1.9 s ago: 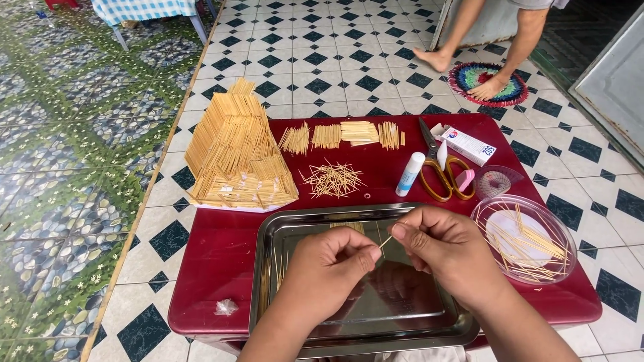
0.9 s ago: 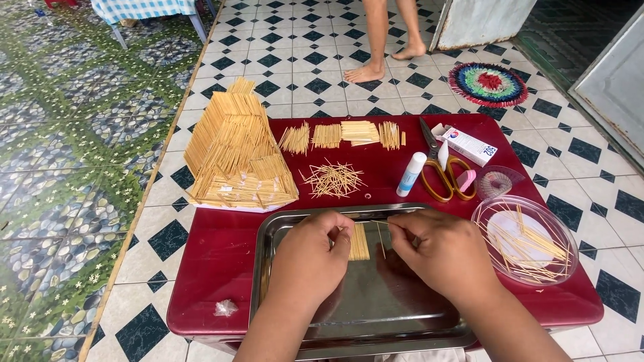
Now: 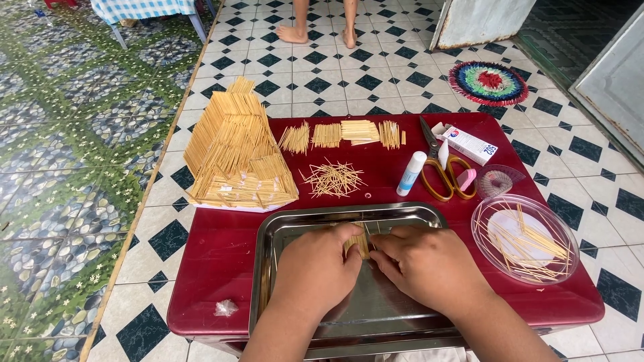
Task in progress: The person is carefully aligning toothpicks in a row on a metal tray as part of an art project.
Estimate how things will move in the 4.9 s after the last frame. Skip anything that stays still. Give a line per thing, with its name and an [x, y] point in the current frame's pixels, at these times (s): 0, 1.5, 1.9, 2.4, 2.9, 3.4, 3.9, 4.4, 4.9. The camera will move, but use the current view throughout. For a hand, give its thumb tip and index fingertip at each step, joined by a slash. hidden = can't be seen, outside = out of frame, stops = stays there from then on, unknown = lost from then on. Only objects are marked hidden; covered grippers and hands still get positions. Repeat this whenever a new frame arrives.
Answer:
left hand: [355, 247]/[361, 232] [357, 267]/[366, 236] stops

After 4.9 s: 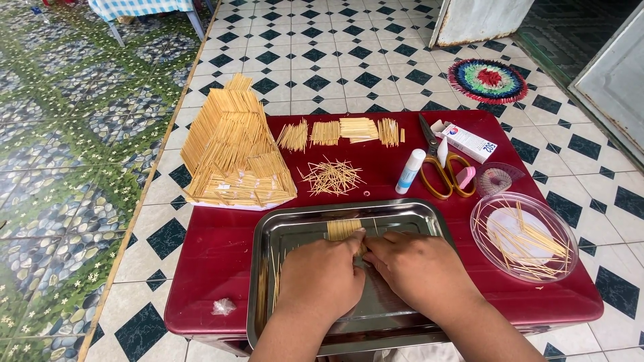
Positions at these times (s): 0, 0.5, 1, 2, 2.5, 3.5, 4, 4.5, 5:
left hand: [352, 266]/[362, 233] [351, 266]/[361, 233] [352, 266]/[361, 232] [348, 265]/[358, 240] [349, 267]/[355, 251] [354, 270]/[368, 248] [353, 270]/[363, 257] [347, 267]/[367, 258] [352, 266]/[359, 268]
right hand: [371, 253]/[373, 244] [371, 254]/[378, 252] [372, 257]/[379, 256] [384, 246]/[364, 215] [381, 244]/[360, 215] [409, 242]/[396, 217] [383, 245]/[363, 218] stops

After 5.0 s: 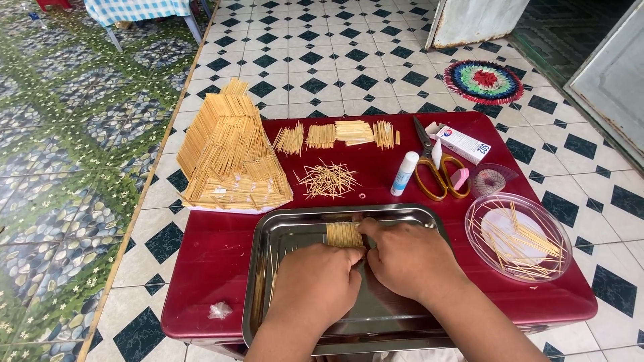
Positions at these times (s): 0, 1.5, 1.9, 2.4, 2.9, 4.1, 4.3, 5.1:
left hand: [348, 269]/[355, 271] [354, 274]/[352, 274] [344, 274]/[349, 262] [348, 281]/[356, 275] [339, 283]/[345, 272] outside outside [352, 280]/[355, 269]

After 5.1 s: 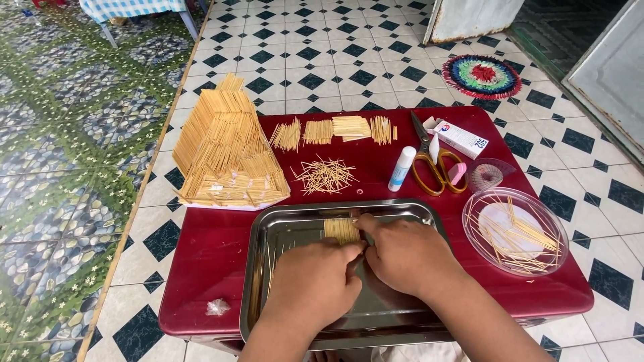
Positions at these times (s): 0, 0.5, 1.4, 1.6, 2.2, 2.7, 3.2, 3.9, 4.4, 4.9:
left hand: [350, 275]/[353, 265] [347, 277]/[354, 274] [346, 277]/[358, 268] [343, 277]/[359, 268] [344, 276]/[361, 264] [348, 279]/[358, 269] [346, 277]/[362, 266] [336, 265]/[346, 252] [321, 262]/[331, 246] [295, 234]/[301, 217]
right hand: [374, 246]/[356, 217] [373, 244]/[362, 219] [374, 241]/[363, 219] [373, 243]/[363, 217] [378, 243]/[367, 222] [377, 253]/[362, 234] [376, 244]/[364, 220] [364, 243]/[358, 215] [360, 245]/[359, 217] [384, 233]/[378, 214]

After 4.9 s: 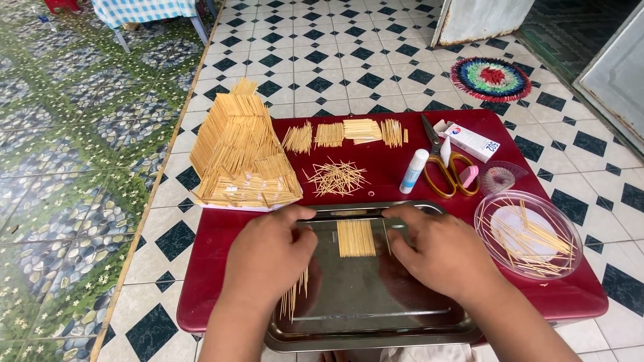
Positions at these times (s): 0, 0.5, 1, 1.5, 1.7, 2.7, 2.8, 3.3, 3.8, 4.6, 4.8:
left hand: [307, 233]/[313, 218] [277, 271]/[272, 279] [278, 293]/[271, 278] [293, 274]/[277, 277] [283, 283]/[275, 277] [366, 246]/[369, 249] [366, 244]/[370, 246] [364, 248]/[366, 253] [361, 242]/[361, 250] [363, 245]/[361, 249] [367, 251]/[362, 253]
right hand: [394, 234]/[388, 215] [397, 236]/[391, 222] [399, 234]/[392, 223] [402, 232]/[395, 223] [402, 231]/[395, 223] [388, 244]/[371, 220] [385, 247]/[370, 224] [386, 254]/[364, 230] [380, 258]/[375, 257] [384, 256]/[376, 254] [384, 254]/[361, 225]

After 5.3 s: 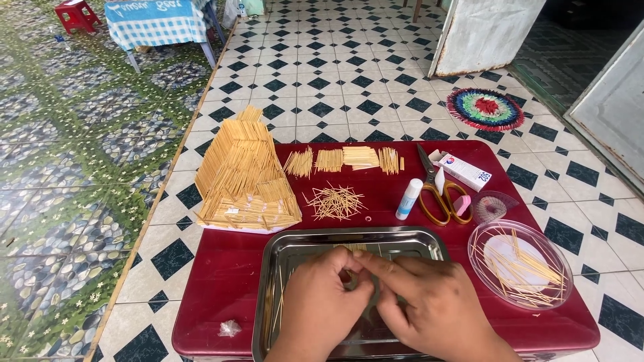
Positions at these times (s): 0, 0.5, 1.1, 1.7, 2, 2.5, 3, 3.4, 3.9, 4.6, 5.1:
wooden toothpick: [364, 266] [366, 266] [361, 261] [373, 256] [375, 264] [374, 258] [375, 260] [375, 261] [375, 261] [376, 259] [380, 263]
left hand: [364, 277]/[361, 277] [364, 270]/[366, 272] [368, 261]/[370, 269] [337, 244]/[358, 250] [371, 262]/[370, 266] [362, 256]/[361, 266] [366, 256]/[364, 272] [368, 260]/[366, 257] [376, 268]/[371, 242] [364, 255]/[365, 246] [375, 263]/[374, 271]
right hand: [385, 282]/[361, 254] [382, 279]/[380, 272] [374, 275]/[373, 267] [387, 269]/[386, 266] [383, 272]/[383, 271] [388, 265]/[385, 261] [388, 266]/[382, 261] [391, 264]/[388, 268] stops

